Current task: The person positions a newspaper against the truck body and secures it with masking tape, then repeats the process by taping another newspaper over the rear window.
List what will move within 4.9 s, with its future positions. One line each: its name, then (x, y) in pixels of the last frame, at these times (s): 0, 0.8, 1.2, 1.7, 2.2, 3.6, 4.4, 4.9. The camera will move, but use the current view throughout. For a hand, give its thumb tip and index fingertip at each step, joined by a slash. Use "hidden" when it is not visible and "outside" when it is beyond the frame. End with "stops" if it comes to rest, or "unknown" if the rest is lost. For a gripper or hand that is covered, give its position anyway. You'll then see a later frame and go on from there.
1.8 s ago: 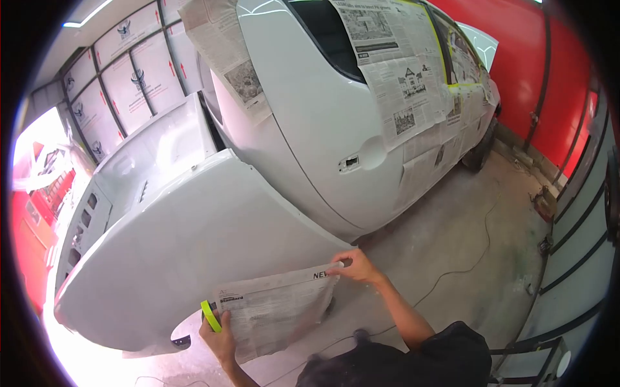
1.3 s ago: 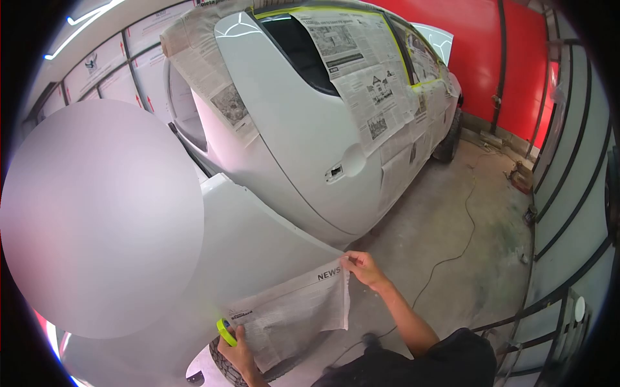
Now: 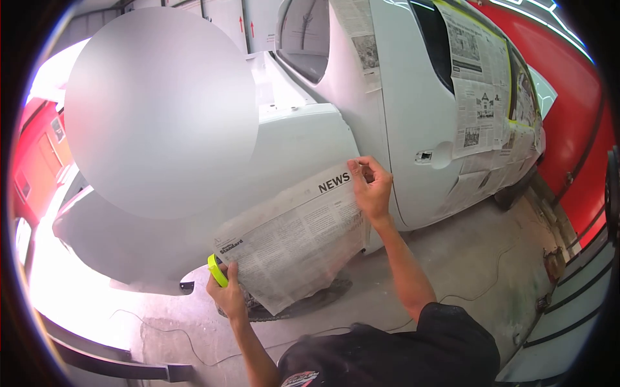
newspaper sheet with NEWS heading: (294, 239) (261, 213) (275, 208) (289, 189) (438, 119) (501, 67) (452, 52) (447, 52)
roll of neon yellow masking tape: (218, 272) (210, 271) (233, 273) (221, 258) (389, 199) (492, 108) (464, 101) (460, 99)
left hand: (232, 263)/(232, 267) (222, 262)/(222, 268) (243, 263)/(244, 269) (235, 248)/(234, 253) (410, 193)/(408, 200) (502, 102)/(502, 108) (468, 89)/(467, 92) (464, 86)/(464, 90)
right hand: (349, 161)/(353, 166) (254, 135)/(265, 133) (237, 140)/(246, 135) (309, 114)/(317, 117) (457, 40)/(460, 43) (487, 5)/(492, 3) outside outside

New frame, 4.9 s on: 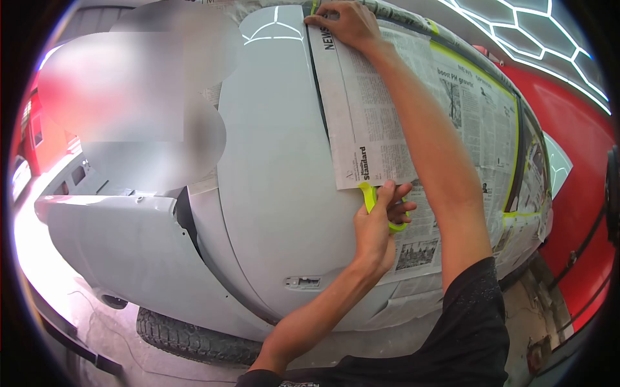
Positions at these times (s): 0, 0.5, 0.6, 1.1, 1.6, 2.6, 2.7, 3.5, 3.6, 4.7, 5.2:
newspaper sheet with NEWS heading: (366, 114) (365, 111) (364, 110) (234, 213) (117, 295) (76, 240) (79, 242) (89, 231) (86, 229) (78, 248) (76, 246)
roll of neon yellow masking tape: (377, 205) (375, 205) (370, 207) (235, 309) (100, 319) (58, 245) (66, 243) (71, 244) (71, 243) (66, 224) (68, 220)
left hand: (389, 182)/(395, 186) (388, 183)/(394, 189) (385, 188)/(390, 195) (251, 299)/(260, 309) (104, 315)/(109, 318) (70, 249)/(59, 231) (76, 252)/(67, 231) (79, 257)/(75, 235) (78, 257)/(74, 235) (74, 240)/(63, 223) (76, 244)/(65, 230)
right hand: (306, 19)/(319, 15) (305, 24)/(322, 18) (305, 25)/(320, 15) (188, 66)/(210, 60) (112, 222)/(125, 226) (106, 225)/(106, 234) (104, 224)/(105, 234) (75, 248)/(69, 242) (75, 248)/(69, 243) (72, 234)/(72, 234) (88, 221)/(89, 226)

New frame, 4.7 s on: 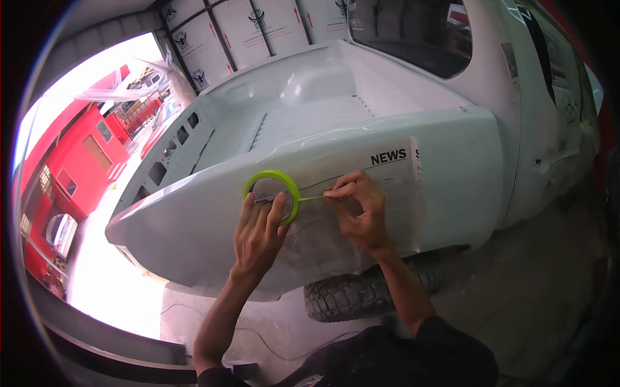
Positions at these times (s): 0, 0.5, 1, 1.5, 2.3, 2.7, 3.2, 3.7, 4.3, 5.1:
newspaper sheet with NEWS heading: (329, 221) (342, 214) (355, 210) (355, 207) (367, 203) (368, 204) (366, 209) (367, 210) (368, 207) (356, 211)
left hand: (286, 220)/(282, 192) (290, 224)/(276, 208) (286, 227)/(281, 218) (265, 212)/(282, 207) (272, 207)/(298, 192) (272, 209)/(300, 189) (273, 203)/(304, 183) (275, 206)/(305, 184) (275, 205)/(305, 183) (273, 211)/(299, 185)
right hand: (325, 199)/(331, 196) (398, 150)/(404, 157) (411, 149)/(415, 152) (415, 147)/(420, 145) (418, 137)/(425, 134) (423, 140)/(431, 137) (422, 138)/(429, 135) (421, 138)/(429, 135) (421, 136)/(442, 130) (415, 139)/(425, 135)

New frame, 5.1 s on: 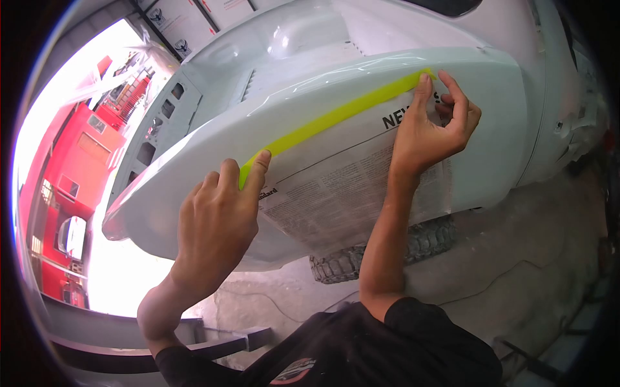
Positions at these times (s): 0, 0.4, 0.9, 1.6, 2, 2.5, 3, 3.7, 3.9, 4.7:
newspaper sheet with NEWS heading: (349, 179) (345, 183) (353, 185) (356, 191) (350, 190) (348, 188) (347, 189) (361, 179) (351, 200) (354, 198)
roll of neon yellow masking tape: (245, 174) (238, 189) (229, 212) (243, 200) (257, 188) (262, 180) (263, 175) (264, 170) (265, 170) (209, 227)
left hand: (239, 191)/(267, 154) (236, 201)/(264, 165) (232, 220)/(263, 178) (240, 213)/(266, 176) (250, 208)/(267, 169) (252, 203)/(270, 166) (254, 199)/(270, 162) (256, 198)/(271, 162) (260, 198)/(271, 162) (217, 229)/(226, 212)
right hand: (424, 82)/(437, 77) (424, 83)/(431, 78) (420, 95)/(414, 79) (345, 141)/(414, 77) (340, 145)/(412, 76) (342, 145)/(407, 75) (343, 145)/(407, 77) (418, 77)/(483, 67) (319, 135)/(373, 84) (281, 158)/(325, 105)

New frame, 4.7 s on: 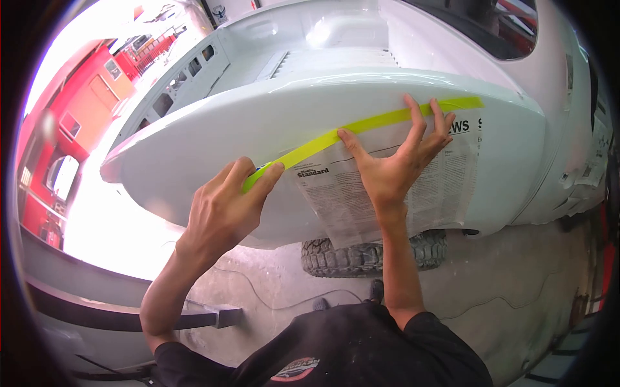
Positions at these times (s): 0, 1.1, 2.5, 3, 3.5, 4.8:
newspaper sheet with NEWS heading: (407, 184) (383, 192) (382, 189) (401, 196) (394, 192) (424, 215)
roll of neon yellow masking tape: (254, 179) (259, 170) (254, 180) (254, 190) (259, 189) (225, 278)
left hand: (260, 183)/(280, 167) (249, 186)/(274, 160) (255, 193)/(274, 165) (259, 189)/(257, 169) (263, 181)/(262, 163) (234, 269)/(220, 255)
right hand: (344, 132)/(406, 98) (294, 175)/(326, 126) (423, 110)/(482, 105) (286, 174)/(285, 162) (284, 171)/(283, 162) (314, 252)/(319, 257)

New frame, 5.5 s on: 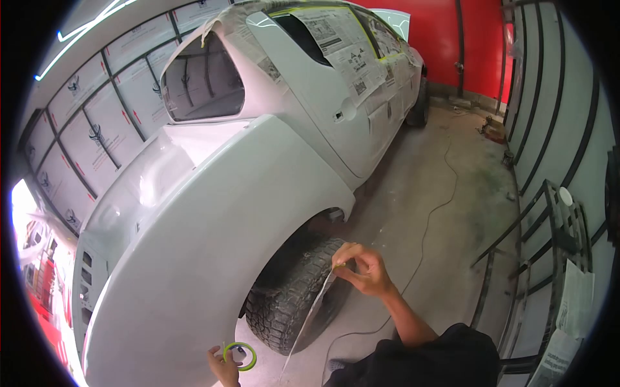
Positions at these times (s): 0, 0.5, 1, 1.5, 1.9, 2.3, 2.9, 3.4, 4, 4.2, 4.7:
newspaper sheet with NEWS heading: (312, 312) (432, 250) (444, 221) (422, 171) (415, 152) (399, 140) (378, 133) (384, 136) (389, 140) stops
roll of neon yellow masking tape: (239, 356) (312, 281) (414, 187) (391, 150) (382, 144) (374, 145) (355, 144) (365, 147) stops
short strip of yellow tape: hidden hidden hidden (269, 14) (269, 14) (269, 14) (265, 12) (268, 15) (264, 12) (263, 11) (297, 24)
left hand: (228, 353)/(216, 348) (293, 274)/(294, 275) (437, 194)/(431, 191) (407, 152)/(404, 152) (399, 143)/(395, 146) (391, 143)/(387, 145) (371, 141)/(368, 144) (382, 144)/(377, 146) stops
right hand: (333, 274)/(338, 263) (442, 230)/(445, 216) (434, 202)/(433, 187) (413, 155)/(408, 134) (394, 79)/(389, 71) (314, 18)/(311, 18) (263, 11)/(263, 10) (261, 13)/(262, 12) (264, 12)/(264, 10) (261, 12)/(263, 13) (300, 25)/(297, 26)

